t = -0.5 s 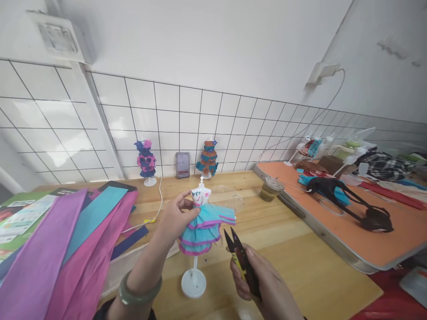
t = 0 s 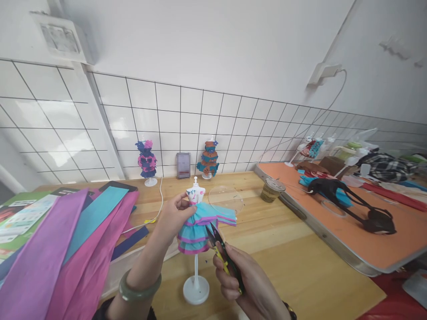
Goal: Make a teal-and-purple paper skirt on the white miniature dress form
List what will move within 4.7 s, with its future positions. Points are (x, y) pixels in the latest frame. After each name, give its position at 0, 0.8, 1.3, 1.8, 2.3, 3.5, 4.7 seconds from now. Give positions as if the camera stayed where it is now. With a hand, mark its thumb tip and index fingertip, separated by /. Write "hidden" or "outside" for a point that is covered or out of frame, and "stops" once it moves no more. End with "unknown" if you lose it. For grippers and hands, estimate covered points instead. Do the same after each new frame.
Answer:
white miniature dress form with teal-and-purple skirt: (195, 230) (202, 228) (202, 227) stops
black-and-yellow thread snips: (224, 255) (226, 251) (226, 249) (226, 248) (227, 248) (224, 243) (227, 251)
right hand: (225, 244)/(219, 252) (225, 237)/(217, 246) (226, 237)/(217, 245) (227, 236)/(216, 244) (226, 235)/(215, 244) (226, 233)/(215, 244) (227, 238)/(221, 255)

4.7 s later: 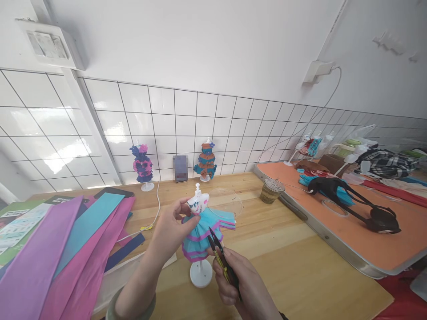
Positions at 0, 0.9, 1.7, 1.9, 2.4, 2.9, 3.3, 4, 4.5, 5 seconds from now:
white miniature dress form with teal-and-purple skirt: (199, 233) (192, 245) (193, 250) (192, 250) (192, 248) (194, 247) (196, 248) (198, 246) stops
black-and-yellow thread snips: (223, 260) (230, 244) (247, 237) (241, 243) (226, 275) (221, 278) (219, 272) (221, 270) (221, 265) (221, 263)
left hand: (200, 215)/(196, 202) (195, 220)/(193, 218) (198, 227)/(195, 225) (199, 227)/(196, 224) (197, 225)/(194, 222) (199, 227)/(198, 223) (201, 228)/(203, 215) (202, 226)/(202, 212) stops
right hand: (222, 246)/(217, 264) (225, 240)/(219, 237) (239, 237)/(233, 230) (233, 242)/(227, 237) (229, 255)/(214, 280) (225, 252)/(209, 277) (222, 249)/(208, 271) (222, 247)/(209, 270) (223, 244)/(209, 264) (221, 241)/(209, 262)

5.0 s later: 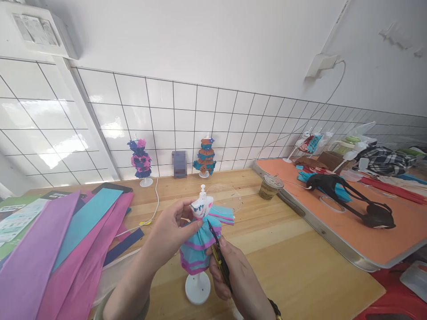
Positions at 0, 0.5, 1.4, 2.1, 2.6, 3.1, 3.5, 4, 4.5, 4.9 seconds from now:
white miniature dress form with teal-and-purple skirt: (199, 241) (198, 239) (198, 239) (187, 238) (194, 263) (184, 270) (182, 260) (182, 242) (194, 250) (197, 254)
black-and-yellow thread snips: (220, 258) (218, 250) (218, 249) (233, 255) (236, 258) (239, 263) (242, 267) stops
teal paper strip with purple edge: hidden hidden hidden hidden hidden (228, 265) (252, 251) (248, 236) (259, 254) (259, 254)
left hand: (204, 220)/(202, 205) (204, 219)/(202, 204) (201, 220)/(203, 211) (188, 216)/(186, 216) (197, 233)/(204, 229) (195, 241)/(204, 239) (189, 231)/(195, 230) (184, 218)/(190, 210) (195, 226)/(204, 206) (195, 237)/(204, 224)
right hand: (221, 237)/(208, 257) (218, 233)/(214, 257) (220, 235)/(213, 259) (237, 257)/(238, 253) (230, 249)/(221, 238) (221, 256)/(225, 263) (239, 236)/(244, 248) (239, 216)/(238, 213) (201, 225)/(207, 201) (203, 227)/(209, 202)

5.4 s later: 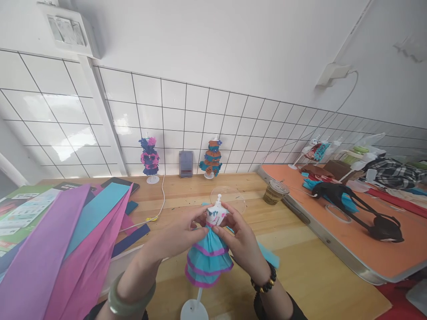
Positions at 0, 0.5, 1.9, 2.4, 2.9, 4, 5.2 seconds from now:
white miniature dress form with teal-and-purple skirt: (209, 252) (212, 257) (215, 269) (214, 263) (213, 260) (206, 256) (205, 261)
left hand: (209, 229)/(213, 228) (208, 222)/(209, 203) (216, 249)/(221, 213) (219, 233)/(216, 228) (218, 231)/(217, 228) (214, 230)/(210, 223) (215, 232)/(212, 227)
right hand: (215, 226)/(221, 202) (221, 232)/(219, 202) (224, 228)/(216, 212) (220, 242)/(218, 220) (222, 240)/(219, 218) (225, 264)/(216, 259) (221, 266)/(215, 264)

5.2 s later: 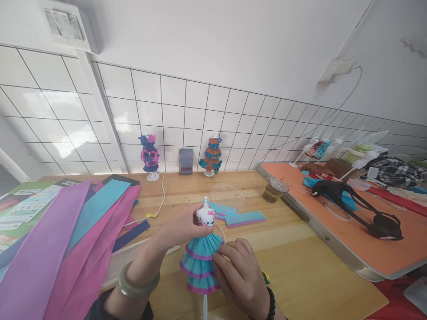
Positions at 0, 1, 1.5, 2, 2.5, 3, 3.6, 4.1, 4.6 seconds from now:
white miniature dress form with teal-and-purple skirt: (204, 256) (203, 261) (205, 266) (206, 271) (210, 266) (235, 236) (197, 185) (188, 186) (187, 188)
right hand: (220, 261)/(213, 259) (228, 275)/(217, 267) (224, 240)/(221, 245) (221, 228)/(219, 234) (225, 212)/(220, 219) (252, 195)/(248, 206) (208, 161)/(203, 162) (196, 164)/(191, 165) (197, 164)/(192, 158)

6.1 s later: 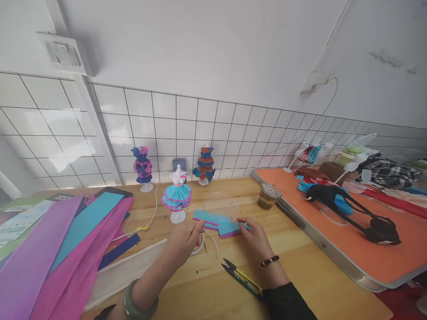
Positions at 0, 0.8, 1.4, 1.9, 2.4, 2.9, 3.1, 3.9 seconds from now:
teal paper strip with purple edge: (233, 229) (238, 228) (240, 229) (221, 235) (210, 247) (210, 249) (209, 250) (198, 223)
left hand: (202, 220)/(199, 245) (206, 239)/(207, 251) (202, 235)/(206, 248) (212, 247)/(207, 226) (206, 231)/(209, 235) (204, 227)/(205, 221) (204, 227)/(205, 231) (184, 211)/(188, 212)
right hand: (240, 225)/(236, 222) (233, 230)/(225, 227) (233, 230)/(224, 225) (229, 232)/(226, 222) (217, 244)/(212, 233) (218, 239)/(214, 246) (217, 241)/(213, 246) (216, 229)/(216, 231)

